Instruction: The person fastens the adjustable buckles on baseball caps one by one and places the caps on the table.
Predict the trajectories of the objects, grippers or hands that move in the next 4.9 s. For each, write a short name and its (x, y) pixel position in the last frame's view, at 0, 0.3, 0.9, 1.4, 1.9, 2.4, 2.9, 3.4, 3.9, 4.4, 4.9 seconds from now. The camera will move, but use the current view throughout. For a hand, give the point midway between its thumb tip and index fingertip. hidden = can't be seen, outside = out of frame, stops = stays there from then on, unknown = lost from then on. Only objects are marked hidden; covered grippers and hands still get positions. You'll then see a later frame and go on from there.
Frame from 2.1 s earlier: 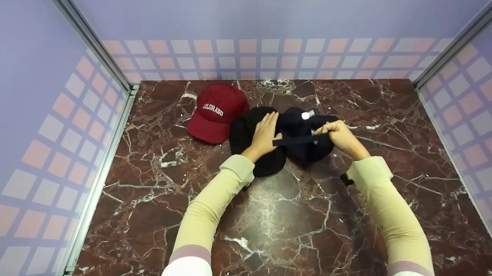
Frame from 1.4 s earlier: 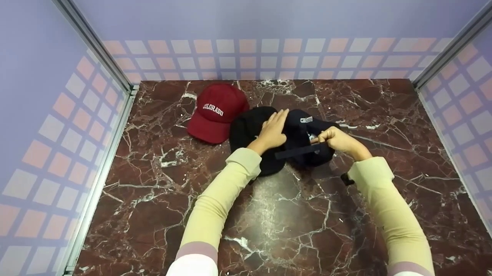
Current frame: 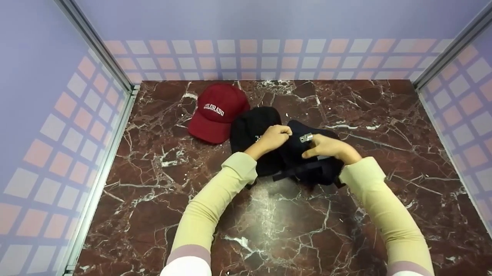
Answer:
left hand: (285, 135) (283, 133) (277, 132) (272, 132) (282, 138) (285, 143) (283, 143) (283, 144) (284, 141) stops
right hand: (300, 150) (302, 164) (308, 163) (323, 160) (325, 157) (316, 156) (314, 157) (314, 154) (313, 149) (315, 147) (310, 140)

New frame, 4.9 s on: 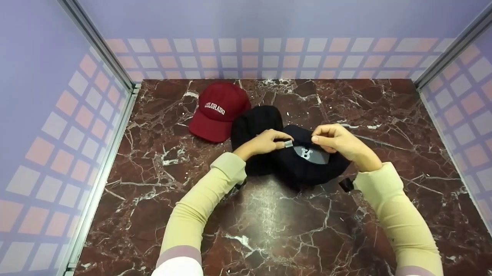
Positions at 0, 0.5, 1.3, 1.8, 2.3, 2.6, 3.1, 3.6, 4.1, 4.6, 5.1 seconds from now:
right hand: (311, 139) (305, 144) (299, 145) (298, 146) (294, 147) (292, 147) (302, 143) (300, 145) (295, 142) (292, 142) (284, 146)

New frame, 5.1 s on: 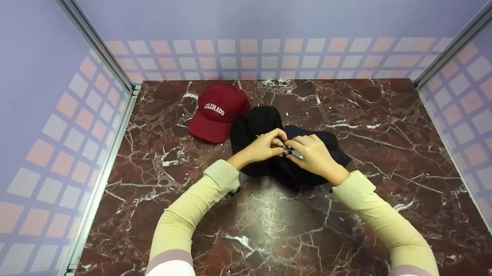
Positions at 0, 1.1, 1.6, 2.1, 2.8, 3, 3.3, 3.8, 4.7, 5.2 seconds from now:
left hand: (282, 143) (277, 142) (275, 139) (278, 141) (280, 140) (280, 140) (280, 140) (279, 140) (275, 146) (273, 152)
right hand: (284, 146) (292, 148) (293, 149) (297, 151) (293, 145) (293, 145) (292, 144) (301, 142) (328, 163) (324, 163)

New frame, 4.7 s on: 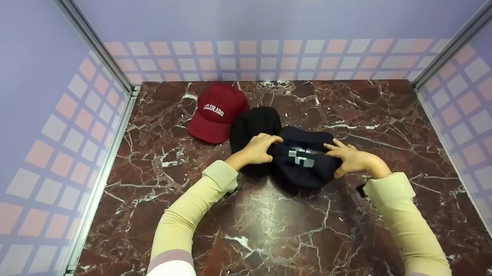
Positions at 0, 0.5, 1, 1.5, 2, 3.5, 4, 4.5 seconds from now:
navy baseball cap with letter R: (306, 159) (304, 159) (304, 161) (306, 163) (306, 168) (303, 165) (302, 160) (295, 151)
left hand: (274, 147) (273, 152) (277, 156) (278, 156) (276, 153) (290, 133) (287, 127) (274, 118)
right hand: (327, 163) (323, 163) (316, 171) (313, 166) (310, 157) (317, 130) (321, 123) (326, 131)

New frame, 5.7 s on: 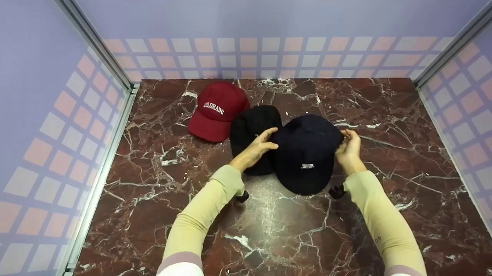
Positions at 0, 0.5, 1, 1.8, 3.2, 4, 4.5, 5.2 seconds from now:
navy baseball cap with letter R: (307, 154) (308, 159) (307, 159) (306, 160) (306, 167) (305, 174) (301, 177) (300, 183)
left hand: (275, 135) (278, 140) (277, 142) (271, 141) (284, 147) (280, 146) (273, 146) (280, 144)
right hand: (341, 129) (338, 136) (338, 131) (312, 121) (309, 133) (308, 138) (304, 136) (313, 141)

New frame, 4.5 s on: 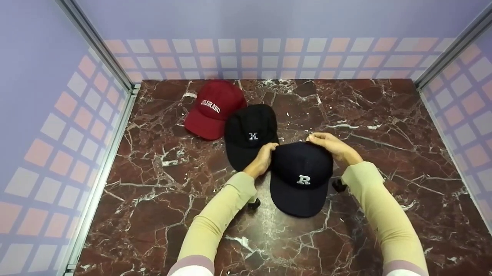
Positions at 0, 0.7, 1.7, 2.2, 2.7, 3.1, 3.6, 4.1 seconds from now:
navy baseball cap with letter R: (301, 178) (301, 185) (302, 182) (303, 175) (304, 173) (304, 173) (304, 161) (307, 162)
left hand: (273, 146) (280, 145) (271, 156) (270, 151) (284, 143) (291, 140) (293, 130) (287, 125)
right hand: (304, 137) (314, 142) (328, 164) (333, 152) (320, 143) (315, 141) (313, 128) (320, 121)

